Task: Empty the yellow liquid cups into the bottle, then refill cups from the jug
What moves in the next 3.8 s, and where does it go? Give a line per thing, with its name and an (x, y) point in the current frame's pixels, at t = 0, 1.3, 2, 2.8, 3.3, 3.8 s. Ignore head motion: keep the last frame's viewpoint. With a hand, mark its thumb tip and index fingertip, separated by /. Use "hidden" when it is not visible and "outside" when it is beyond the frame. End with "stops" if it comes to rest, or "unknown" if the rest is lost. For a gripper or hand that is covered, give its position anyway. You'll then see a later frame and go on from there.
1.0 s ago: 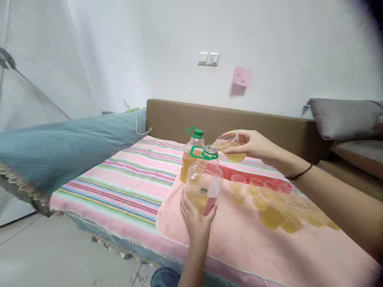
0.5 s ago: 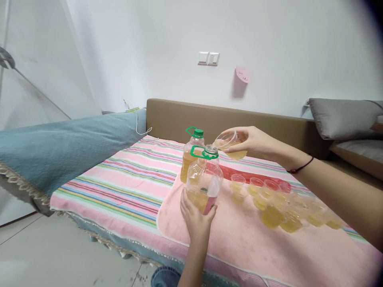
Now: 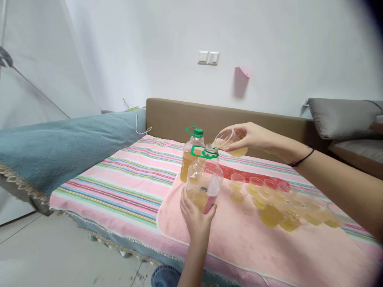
clear plastic cup: (232, 142) (230, 139) (227, 137) (214, 137) (212, 141) (220, 147)
right hand: (225, 150)/(218, 139) (222, 149)/(215, 138) (222, 149)/(213, 139) (216, 148)/(207, 144) (204, 145)/(201, 149) (218, 143)/(213, 154)

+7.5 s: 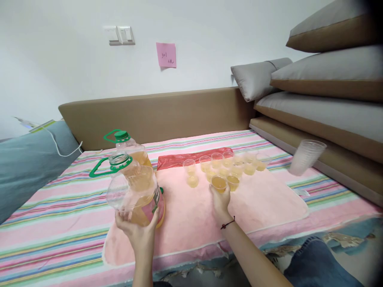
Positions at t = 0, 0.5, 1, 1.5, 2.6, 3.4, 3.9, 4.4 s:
clear plastic cup: (218, 187) (219, 191) (204, 191) (126, 190) (77, 192) (74, 189) (69, 185) (46, 192)
right hand: (211, 183)/(221, 179) (211, 189)/(221, 180) (198, 192)/(205, 173) (147, 177)/(153, 159) (118, 172)/(122, 159) (119, 171)/(121, 158) (118, 171)/(119, 158) (112, 175)/(122, 168)

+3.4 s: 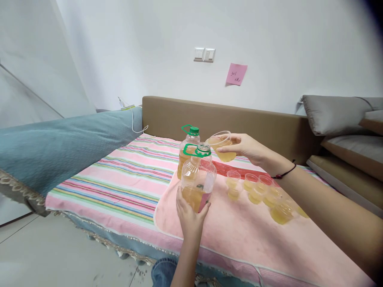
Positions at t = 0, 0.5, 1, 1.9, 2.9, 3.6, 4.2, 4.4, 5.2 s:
clear plastic cup: (223, 147) (223, 144) (223, 142) (223, 139) (222, 138) (219, 137) (212, 134) (210, 134) (205, 141)
right hand: (217, 150)/(213, 142) (217, 150)/(211, 141) (218, 150)/(219, 148) (218, 148)/(212, 142) (216, 148)/(211, 143) (213, 148)/(211, 144) (211, 147)/(206, 139) (210, 146)/(202, 137) (200, 146)/(189, 147)

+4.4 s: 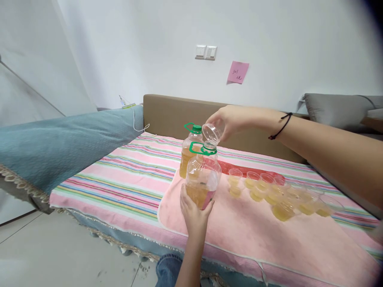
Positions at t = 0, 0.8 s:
right hand: (215, 144)/(206, 134) (206, 143)/(194, 144)

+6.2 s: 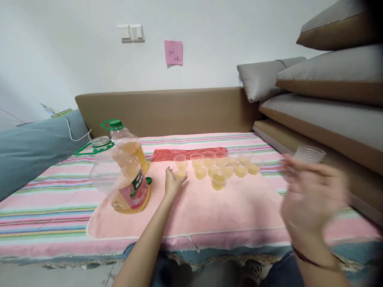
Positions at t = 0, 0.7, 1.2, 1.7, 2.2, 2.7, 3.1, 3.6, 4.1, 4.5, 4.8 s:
clear plastic cup: (181, 173) (185, 174) (193, 180) (196, 183) (200, 182) (201, 183) (202, 182) (202, 179) (191, 170) (193, 162) (197, 160)
clear plastic cup: (218, 180) (218, 179) (211, 190) stops
left hand: (187, 176)/(172, 165) (193, 176)/(179, 165) (202, 185)/(195, 171) (199, 187)/(200, 172) (199, 187)/(204, 172) (201, 187)/(207, 173) (201, 186)/(208, 173) (201, 184)/(204, 169) (198, 171)/(192, 159) (195, 165)/(197, 152) (194, 163)/(204, 154)
right hand: (287, 173)/(287, 165) (214, 184)/(220, 174) (208, 195)/(212, 183) (207, 197)/(212, 183) (207, 196)/(213, 183) (208, 197)/(212, 184) (207, 198)/(212, 184) (207, 197)/(212, 184) (208, 199)/(212, 184) (211, 203)/(214, 184) (213, 203)/(217, 183)

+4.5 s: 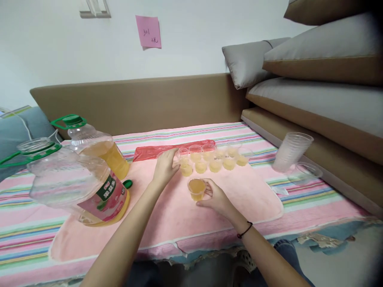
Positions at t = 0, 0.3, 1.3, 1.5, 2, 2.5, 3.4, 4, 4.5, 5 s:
clear plastic cup: (175, 160) (180, 158) (182, 155) (181, 155) (178, 152) (179, 168) (277, 164) (316, 158) (305, 166) (311, 170)
left hand: (177, 164)/(179, 149) (177, 162)/(187, 151) (177, 157)/(192, 155) (176, 158)/(190, 153) (182, 158)/(177, 145) (193, 173)/(182, 161) (201, 211)/(177, 180) (188, 194)/(169, 170) (190, 194)/(170, 169) (184, 194)/(165, 171)
right hand: (196, 205)/(199, 183) (198, 205)/(203, 181) (203, 202)/(207, 178) (203, 201)/(207, 178) (203, 201)/(208, 177) (210, 185)/(215, 167) (279, 183)/(259, 144) (318, 163)/(319, 136) (307, 172)/(310, 147) (318, 172)/(321, 145)

